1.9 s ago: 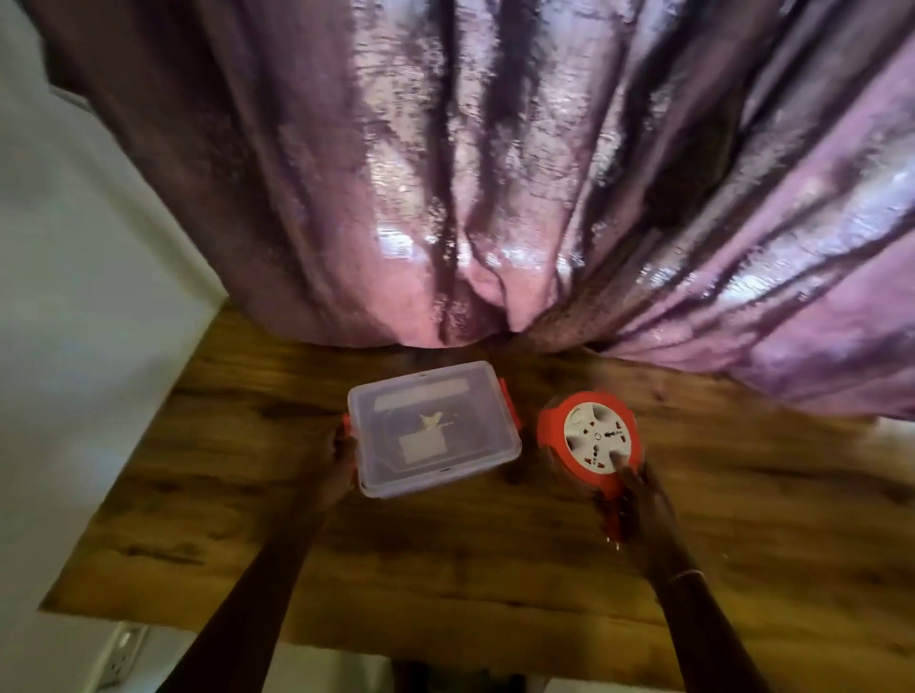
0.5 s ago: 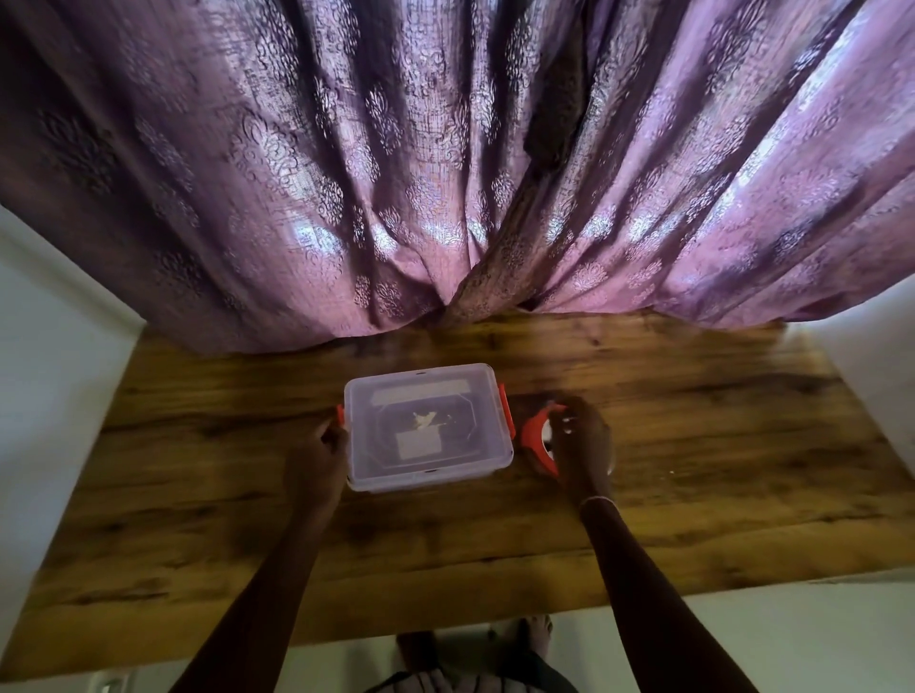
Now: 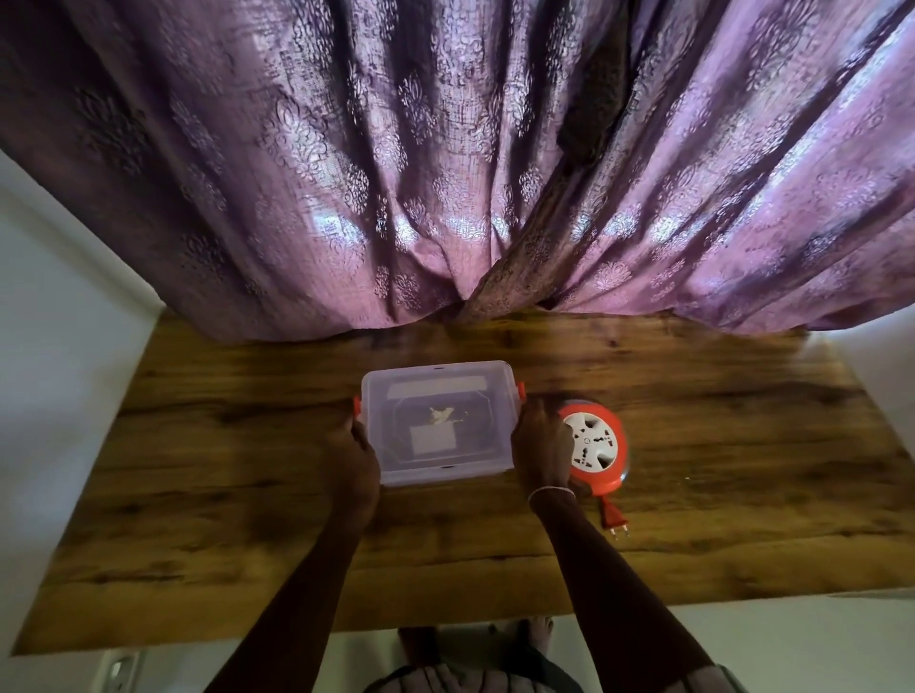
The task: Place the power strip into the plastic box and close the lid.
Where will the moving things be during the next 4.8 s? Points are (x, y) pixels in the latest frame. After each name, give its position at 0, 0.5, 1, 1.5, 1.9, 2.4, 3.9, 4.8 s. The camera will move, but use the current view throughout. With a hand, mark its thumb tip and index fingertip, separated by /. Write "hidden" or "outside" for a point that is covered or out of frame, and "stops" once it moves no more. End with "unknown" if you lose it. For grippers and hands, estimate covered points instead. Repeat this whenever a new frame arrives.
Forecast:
clear plastic lid: (439, 420) (440, 420) (437, 422) (438, 424) (434, 422) (433, 422) (426, 419) (269, 451)
left hand: (357, 422)/(363, 431) (351, 415)/(359, 430) (346, 420)/(353, 431) (352, 428)/(359, 444) (360, 418)/(350, 431) (361, 417)/(356, 434) (343, 405)/(334, 422) (221, 490)/(218, 480)
right hand: (529, 415)/(528, 415) (536, 419)/(530, 432) (521, 404)/(517, 426) (512, 409)/(517, 424) (505, 409)/(512, 422) (505, 411)/(510, 431) (497, 398)/(509, 418) (255, 529)/(252, 523)

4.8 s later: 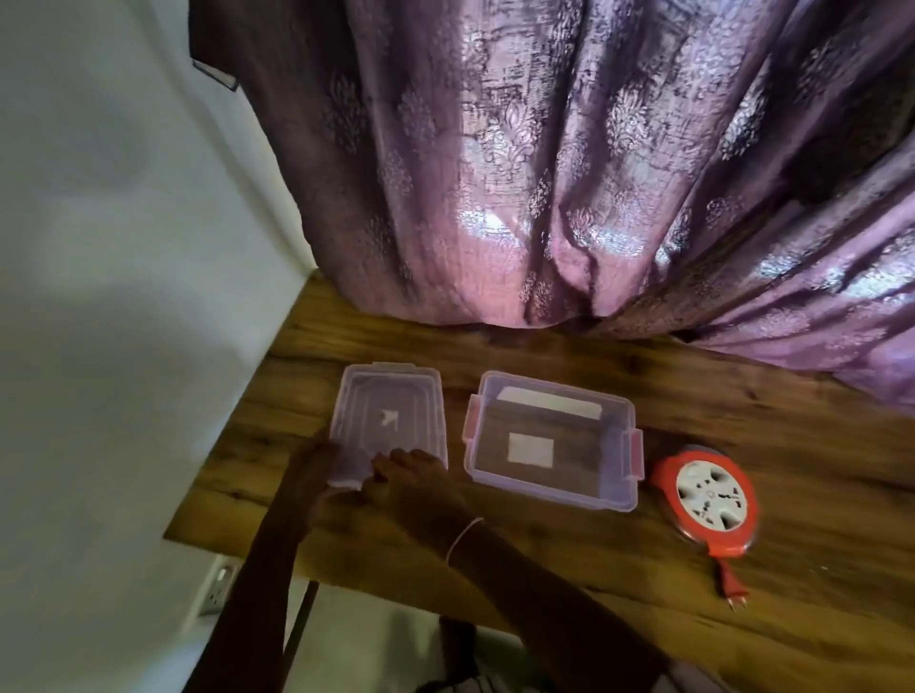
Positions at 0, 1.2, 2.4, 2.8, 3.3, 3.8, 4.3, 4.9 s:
round red and white power strip: (711, 497) (711, 497) (745, 437) (557, 395) (536, 425) (530, 448) stops
left hand: (346, 447)/(341, 436) (662, 420)/(676, 408) (700, 417)/(698, 375) (515, 398)/(516, 354) (507, 418)/(504, 382) (511, 434)/(525, 421) (515, 408)/(511, 393) (344, 482)/(332, 453)
right hand: (375, 492)/(374, 485) (737, 554)/(738, 569) (768, 503)/(786, 472) (610, 442)/(613, 407) (573, 455)/(589, 436) (552, 463)/(573, 426) (581, 433)/(586, 414) (410, 505)/(409, 476)

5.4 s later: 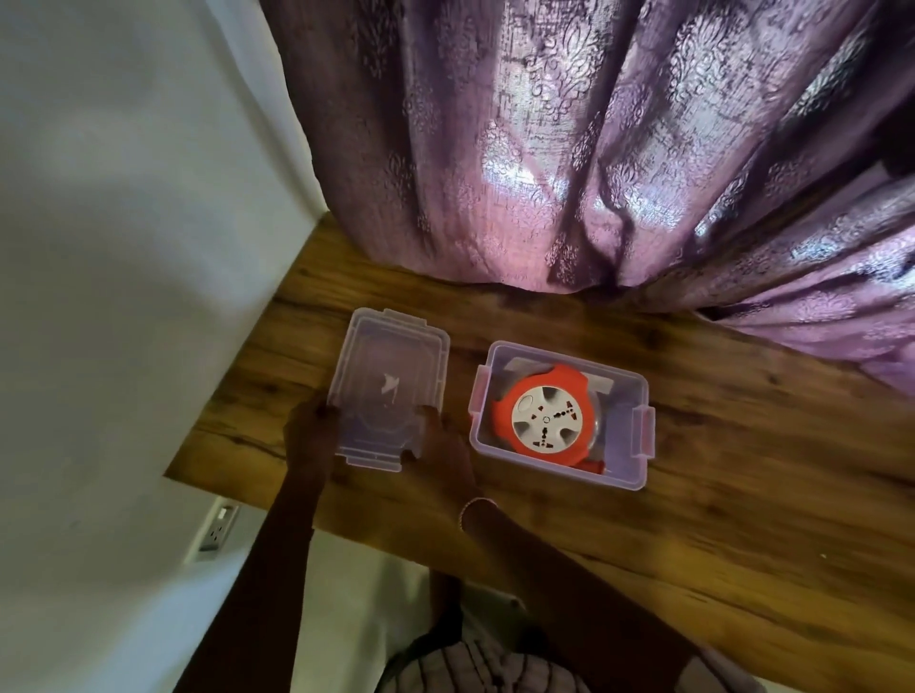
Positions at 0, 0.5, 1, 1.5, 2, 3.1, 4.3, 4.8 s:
clear plastic lid: (389, 387) (452, 318) (561, 403) (565, 409) (558, 408) stops
left hand: (341, 409)/(344, 417) (364, 346)/(356, 334) (487, 354)/(469, 326) (489, 389)/(485, 367) (484, 380)/(478, 360) (475, 394)/(475, 378) (482, 386)/(477, 383) (477, 391)/(472, 388)
right hand: (404, 453)/(416, 411) (583, 296)/(509, 320) (660, 408)/(644, 388) (661, 413)/(648, 412) (639, 413)/(636, 411) (643, 417)/(635, 425) (643, 412)/(634, 421) (655, 427)/(645, 431)

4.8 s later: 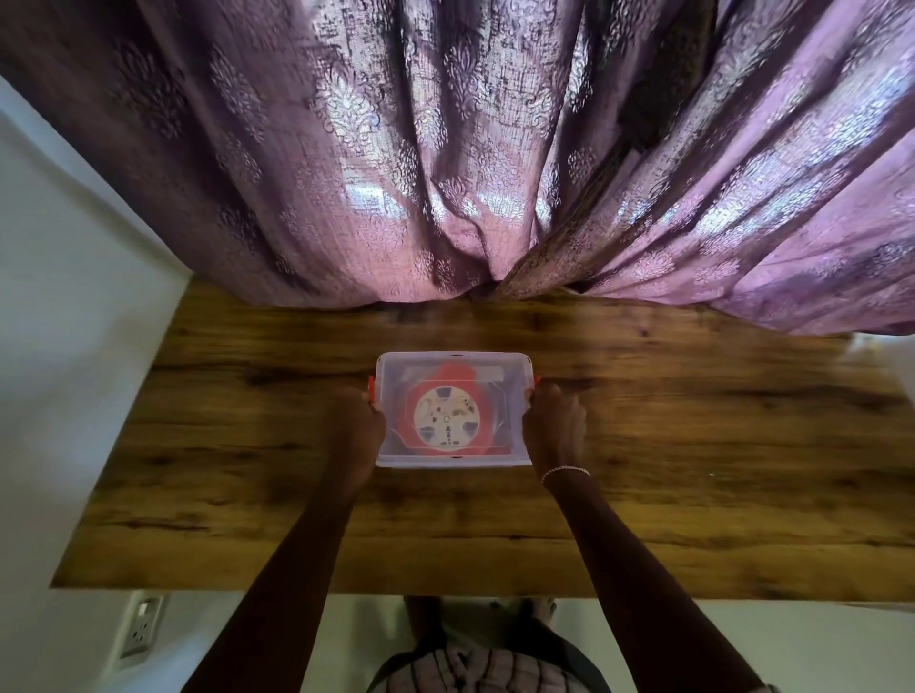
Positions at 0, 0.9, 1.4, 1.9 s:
clear plastic box with red latches: (453, 410) (402, 400) (239, 416) (155, 424)
clear plastic lid: (453, 407) (404, 396) (244, 410) (163, 419)
round red and white power strip: (446, 416) (397, 406) (246, 420) (165, 428)
left hand: (371, 409)/(367, 408) (333, 422)/(337, 438) unknown
right hand: (539, 400)/(533, 406) (475, 383)/(472, 387) (296, 389)/(304, 362) (228, 396)/(232, 352)

